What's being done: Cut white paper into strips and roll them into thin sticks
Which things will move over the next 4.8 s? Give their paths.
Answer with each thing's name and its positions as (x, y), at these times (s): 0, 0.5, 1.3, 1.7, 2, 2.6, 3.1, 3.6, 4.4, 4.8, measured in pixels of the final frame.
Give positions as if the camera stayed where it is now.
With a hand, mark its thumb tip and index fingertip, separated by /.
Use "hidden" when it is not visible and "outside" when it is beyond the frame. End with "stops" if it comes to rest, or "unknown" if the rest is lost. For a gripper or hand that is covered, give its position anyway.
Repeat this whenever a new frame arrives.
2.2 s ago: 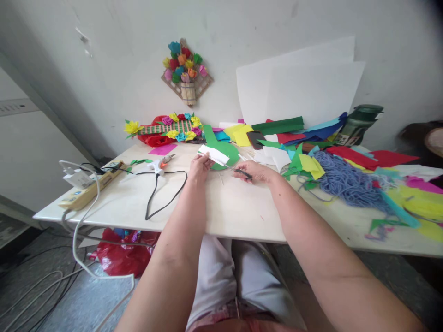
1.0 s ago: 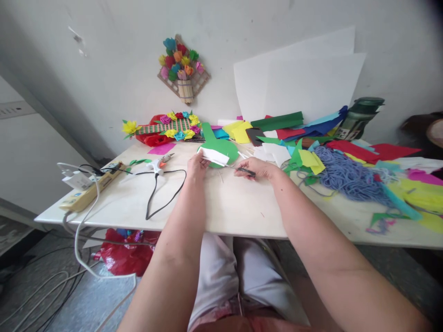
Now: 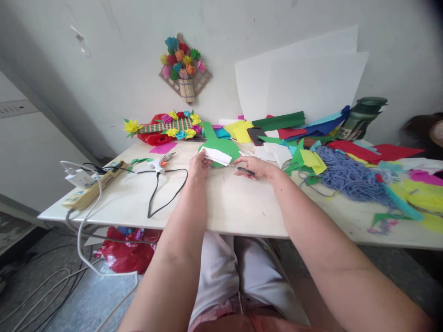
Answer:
right hand: (234, 174)/(232, 166) (233, 175)/(231, 162) (233, 174)/(230, 163) (233, 174)/(230, 162) (232, 175)/(230, 161) (232, 175)/(232, 156) stops

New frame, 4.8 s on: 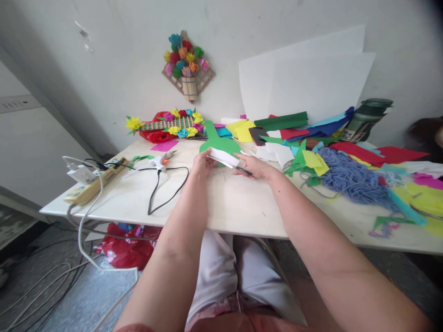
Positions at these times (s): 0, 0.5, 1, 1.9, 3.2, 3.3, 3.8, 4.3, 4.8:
black-handled scissors: (242, 170) (242, 170) (249, 158) (242, 160) hidden hidden hidden hidden hidden
thin white paper sticks: hidden (223, 174) (223, 174) (223, 174) (225, 154) (225, 154) (226, 154) (224, 155) (225, 157)
right hand: (231, 173)/(232, 154) (232, 175)/(232, 159) (240, 158)/(243, 156) (242, 165)/(242, 161) (231, 160)/(231, 162) (229, 161)/(230, 163) (230, 160)/(231, 166) (229, 162)/(232, 170) (228, 161)/(229, 167)

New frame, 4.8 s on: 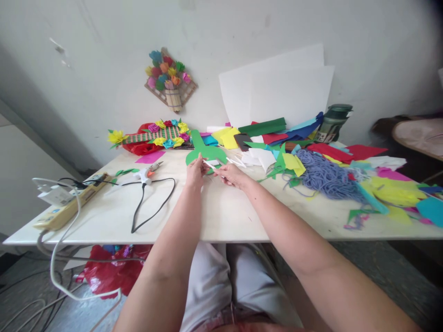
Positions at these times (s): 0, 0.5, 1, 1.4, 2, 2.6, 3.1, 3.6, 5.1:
left hand: (203, 153)/(206, 160) (201, 153)/(203, 158) (207, 156)/(207, 159) (209, 158)/(210, 159) (210, 157)/(211, 160) (215, 161)/(212, 163) (217, 160)/(216, 159) (216, 158)/(216, 156) (222, 163)/(221, 170)
right hand: (214, 169)/(215, 176) (213, 169)/(215, 175) (239, 156)/(238, 159) (247, 168)/(248, 164) (243, 170)/(242, 168) (231, 163)/(230, 165) (218, 170)/(222, 172) (218, 169)/(219, 173) (226, 167)/(221, 159)

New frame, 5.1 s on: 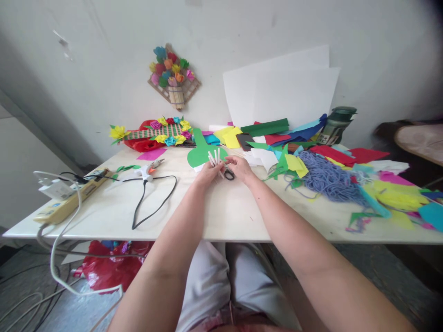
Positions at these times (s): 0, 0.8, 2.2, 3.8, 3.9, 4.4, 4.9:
left hand: (224, 162)/(223, 169) (223, 158)/(221, 169) (221, 145)/(223, 157) (225, 148)/(226, 155) (224, 147)/(225, 154) (222, 157)/(223, 162) (224, 162)/(223, 164)
right hand: (228, 166)/(223, 159) (249, 157)/(244, 154) (262, 154)/(258, 155) (244, 131)/(243, 132) (240, 135)/(239, 136) (219, 163)/(219, 163) (220, 167)/(216, 168)

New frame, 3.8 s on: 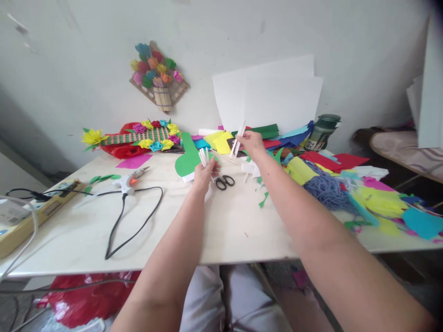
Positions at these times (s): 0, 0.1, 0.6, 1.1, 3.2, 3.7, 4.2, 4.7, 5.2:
thin white paper sticks: (206, 163) (205, 162) (201, 172) (206, 176) (208, 173) (206, 174) (205, 173) (198, 171) (194, 171)
left hand: (216, 156)/(217, 164) (215, 156)/(216, 162) (213, 166)/(215, 171) (215, 172)/(214, 173) (219, 171)/(213, 174) (218, 170)/(212, 173) (218, 169)/(213, 175) (204, 160)/(204, 172) (197, 159)/(201, 170)
right hand: (236, 138)/(234, 139) (232, 143)/(231, 144) (211, 172)/(210, 173) (211, 177)/(207, 177) unknown

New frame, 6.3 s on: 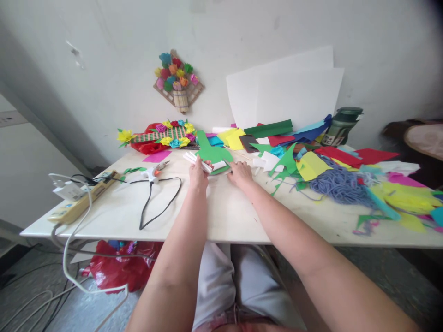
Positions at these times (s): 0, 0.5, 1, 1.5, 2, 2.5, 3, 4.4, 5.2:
black-handled scissors: (234, 172) (253, 171) (246, 173) stops
white paper piece: (219, 165) (219, 165) (218, 164) (244, 155) hidden hidden hidden hidden hidden
thin white paper sticks: (197, 163) (199, 165) (205, 162) (218, 164) (222, 166) (224, 165) (226, 168) (220, 182) (220, 182)
left hand: (199, 153)/(201, 159) (201, 153)/(201, 160) (211, 154)/(209, 160) (228, 163)/(223, 169) (234, 169)/(228, 169) (234, 172)/(228, 172) (225, 176)/(225, 172) (211, 160)/(208, 162) (200, 160)/(199, 162)
right hand: (230, 172)/(231, 166) (229, 167)/(228, 162) (223, 165)/(219, 164) (247, 159)/(247, 155) (225, 151)/(220, 144) (221, 155)/(219, 155) (225, 162)/(227, 162) (224, 155)/(222, 152) (223, 161)/(223, 160)

